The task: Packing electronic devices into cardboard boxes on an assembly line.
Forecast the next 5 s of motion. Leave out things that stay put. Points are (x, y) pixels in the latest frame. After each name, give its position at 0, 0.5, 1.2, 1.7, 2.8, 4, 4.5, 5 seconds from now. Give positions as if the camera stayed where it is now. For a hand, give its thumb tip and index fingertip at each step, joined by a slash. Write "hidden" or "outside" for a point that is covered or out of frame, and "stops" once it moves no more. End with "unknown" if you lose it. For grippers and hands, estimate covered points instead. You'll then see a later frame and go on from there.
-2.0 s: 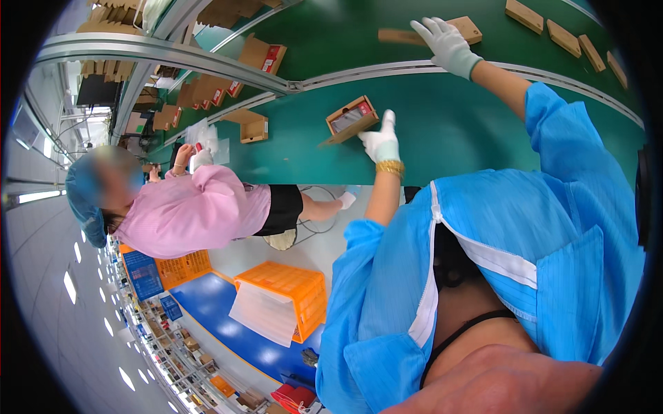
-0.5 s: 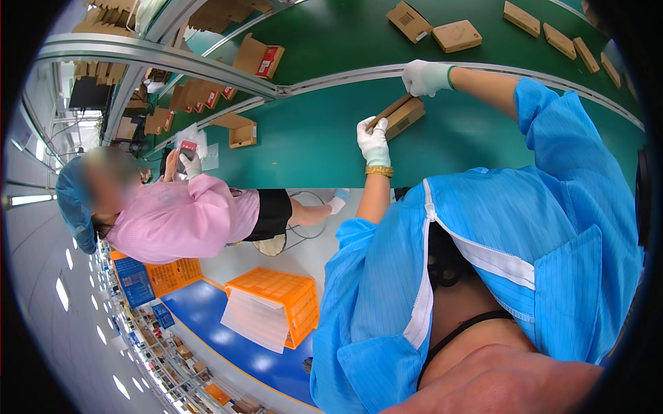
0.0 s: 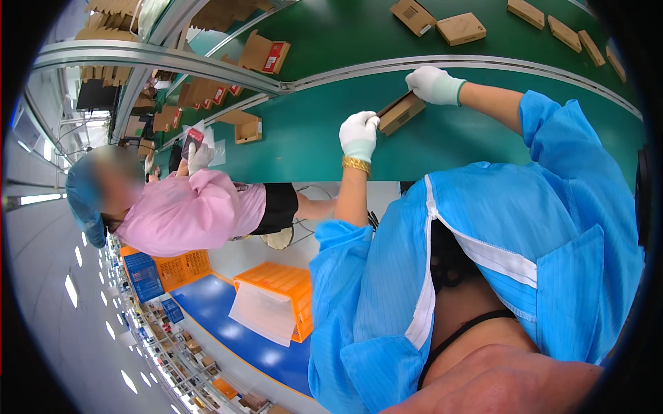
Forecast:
brown cardboard box: (400, 112) (401, 114) (405, 115) (404, 20) stops
brown cardboard box: (266, 54) (266, 54) (266, 54) (268, 42) (353, 83) (357, 87) stops
red electronic device: (273, 57) (273, 57) (273, 57) (276, 44) (397, 60) (523, 110) (542, 114) (528, 129)
clear plastic bag: hidden hidden hidden hidden hidden (415, 110) (434, 116) (451, 101)
left hand: (376, 118)/(374, 115) (387, 131)/(376, 115) (403, 131)/(378, 100) (293, 55)/(270, 61) (343, 96)/(319, 104) (449, 128)/(433, 108) (461, 122)/(458, 126) (475, 120)/(468, 118)
right hand: (419, 88)/(416, 90) (424, 109)/(418, 97) (426, 107)/(415, 96) (433, 92)/(426, 79) (409, 77)/(405, 70) (516, 125)/(516, 120) (524, 135)/(523, 121) (495, 143)/(493, 132)

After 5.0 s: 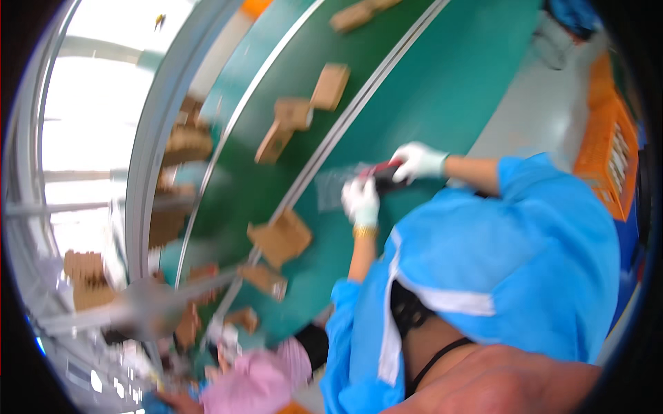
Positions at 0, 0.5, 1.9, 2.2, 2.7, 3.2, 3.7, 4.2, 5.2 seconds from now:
brown cardboard box: (281, 238) (281, 238) (281, 238) (281, 238) (281, 238) (281, 238) (281, 243) (290, 236) (310, 232)
red electronic device: (385, 175) (367, 175) (328, 236) (313, 257) (310, 259) (313, 261) (295, 238) (291, 237) hidden
clear plastic bag: (344, 186) (345, 169) (336, 213) (324, 236) (311, 233) (330, 246) (304, 228) (297, 228) hidden
left hand: (371, 180)/(368, 182) (357, 182)/(355, 187) (353, 223)/(348, 208) (335, 238)/(330, 228) (338, 246)/(325, 236) (338, 247)/(330, 239) (290, 251)/(292, 257) (292, 247)/(298, 247) (316, 240)/(306, 236)
right hand: (399, 179)/(393, 170) (384, 178)/(377, 164) (315, 203)/(310, 204) (323, 225)/(322, 231) (307, 213)/(312, 200) (307, 237)/(308, 237) (294, 226)/(301, 226) (289, 228)/(295, 218) (325, 215)/(315, 213)

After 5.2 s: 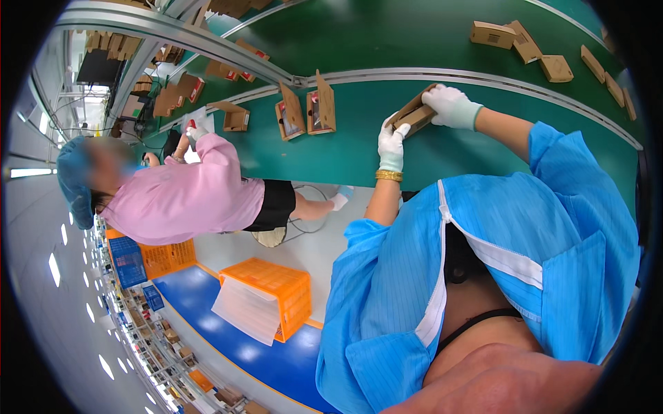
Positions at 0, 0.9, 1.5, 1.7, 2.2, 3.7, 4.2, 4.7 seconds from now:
brown cardboard box: (412, 114) (422, 115) (428, 110) (431, 108) (419, 108) (459, 23) stops
brown cardboard box: (320, 107) (320, 107) (320, 107) (320, 107) (320, 107) (411, 120) (413, 123) (413, 126)
left hand: (407, 124)/(400, 112) (396, 124)/(392, 121) (407, 138)/(395, 119) (404, 134)/(396, 118) (416, 134)/(394, 107) (393, 126)/(388, 121) (393, 122)/(387, 123) (384, 129)/(382, 124)
right hand: (437, 117)/(430, 106) (440, 95)/(437, 95) (442, 107)/(439, 101) (448, 107)/(437, 96) (438, 114)/(429, 101) (429, 126)/(424, 110) (434, 100)/(433, 102) (434, 102)/(430, 103)

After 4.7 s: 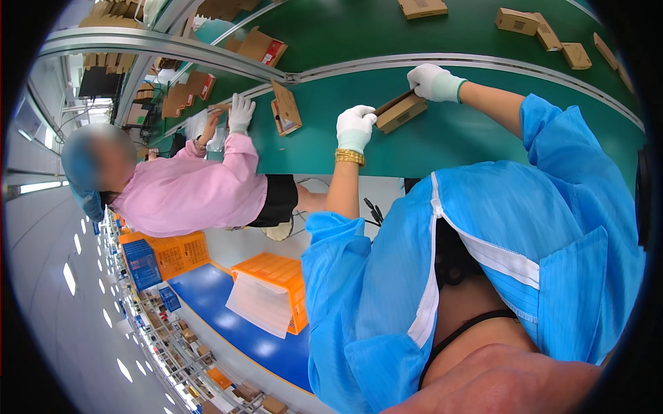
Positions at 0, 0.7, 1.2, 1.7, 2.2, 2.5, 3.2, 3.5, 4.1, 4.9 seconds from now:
brown cardboard box: (400, 111) (405, 108) (392, 99) (436, 23) stops
brown cardboard box: (285, 110) (285, 110) (285, 110) (300, 108) (335, 100) (351, 103) (380, 115) (385, 112) (387, 115) (383, 109)
left hand: (373, 116)/(372, 112) (389, 131)/(380, 117) (401, 128)/(371, 102) (351, 114)/(340, 101) (334, 116)/(324, 110) (340, 118)/(323, 119) (374, 118)/(368, 114) (375, 115)/(370, 114) (363, 118)/(360, 116) (383, 136)/(370, 117)
right hand: (420, 86)/(417, 87) (429, 106)/(419, 96) (426, 102)/(418, 88) (319, 113)/(332, 84) (367, 88)/(355, 70) (365, 81)/(365, 73) (404, 100)/(396, 87) (407, 86)/(407, 88) (407, 89)/(406, 89) (411, 108)/(398, 98)

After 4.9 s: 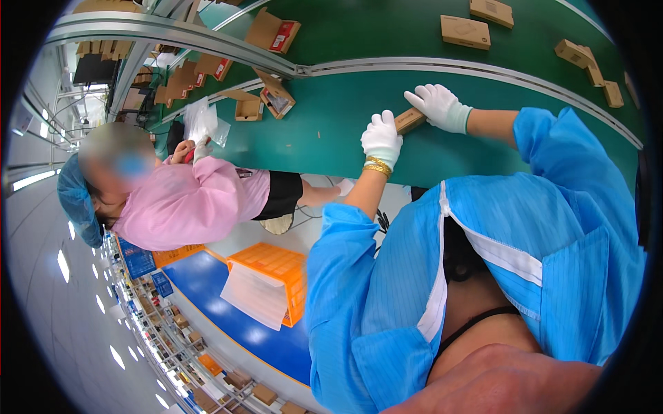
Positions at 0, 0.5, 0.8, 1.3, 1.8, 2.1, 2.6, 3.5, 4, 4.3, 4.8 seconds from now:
brown cardboard box: (409, 119) (397, 12) (420, 14) stops
brown cardboard box: (275, 96) (271, 88) (307, 100) (403, 121) (410, 114) (411, 116) (409, 118) (414, 120) (410, 47) (424, 11) (424, 11)
brown cardboard box: (246, 106) (246, 106) (246, 106) (246, 106) (246, 106) (246, 106) (246, 106) (246, 106) (246, 106) (355, 107) (400, 124)
left hand: (399, 140)/(387, 120) (292, 86)/(276, 87) (320, 94)/(322, 94) (382, 117)/(369, 97) (397, 117)/(390, 112) (396, 119)/(388, 114) (381, 122)/(380, 118) (398, 138)/(387, 118) (403, 143)/(375, 127) (347, 134)/(340, 133) (365, 109)/(372, 103)
right hand: (431, 115)/(418, 103) (421, 63)/(403, 30) (383, 119)/(371, 78) (412, 113)/(398, 97) (427, 105)/(421, 92) (433, 101)/(434, 101) (434, 93)/(429, 94) (440, 117)/(426, 105) (433, 47)/(424, 25) (366, 93)/(366, 83) (411, 100)/(399, 92)

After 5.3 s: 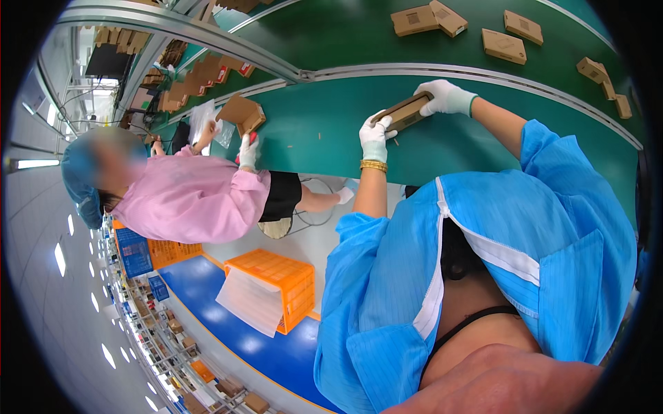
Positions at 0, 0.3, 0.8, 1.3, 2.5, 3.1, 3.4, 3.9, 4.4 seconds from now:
brown cardboard box: (403, 113) (407, 113) (410, 113) (410, 114) (389, 8) stops
brown cardboard box: (293, 36) (293, 36) (293, 36) (293, 36) (293, 36) (293, 36) (290, 30) (286, 19) (356, 5)
red electronic device: (300, 39) (300, 39) (300, 39) (300, 39) (300, 39) (300, 39) (295, 32) (288, 19) (406, 67)
left hand: (389, 117)/(385, 110) (389, 116)/(384, 112) (382, 117)/(378, 114) (393, 134)/(385, 120) (296, 142)/(269, 150) (349, 74)/(345, 70) (356, 82)/(351, 73) (372, 63)/(365, 66) (395, 82)/(391, 63)
right hand: (426, 109)/(418, 94) (429, 92)/(430, 95) (432, 97)/(429, 96) (434, 112)/(431, 105) (420, 187)/(395, 175) (315, 43)/(308, 35) (291, 53)/(281, 52) (406, 67)/(400, 63) (412, 88)/(406, 87)

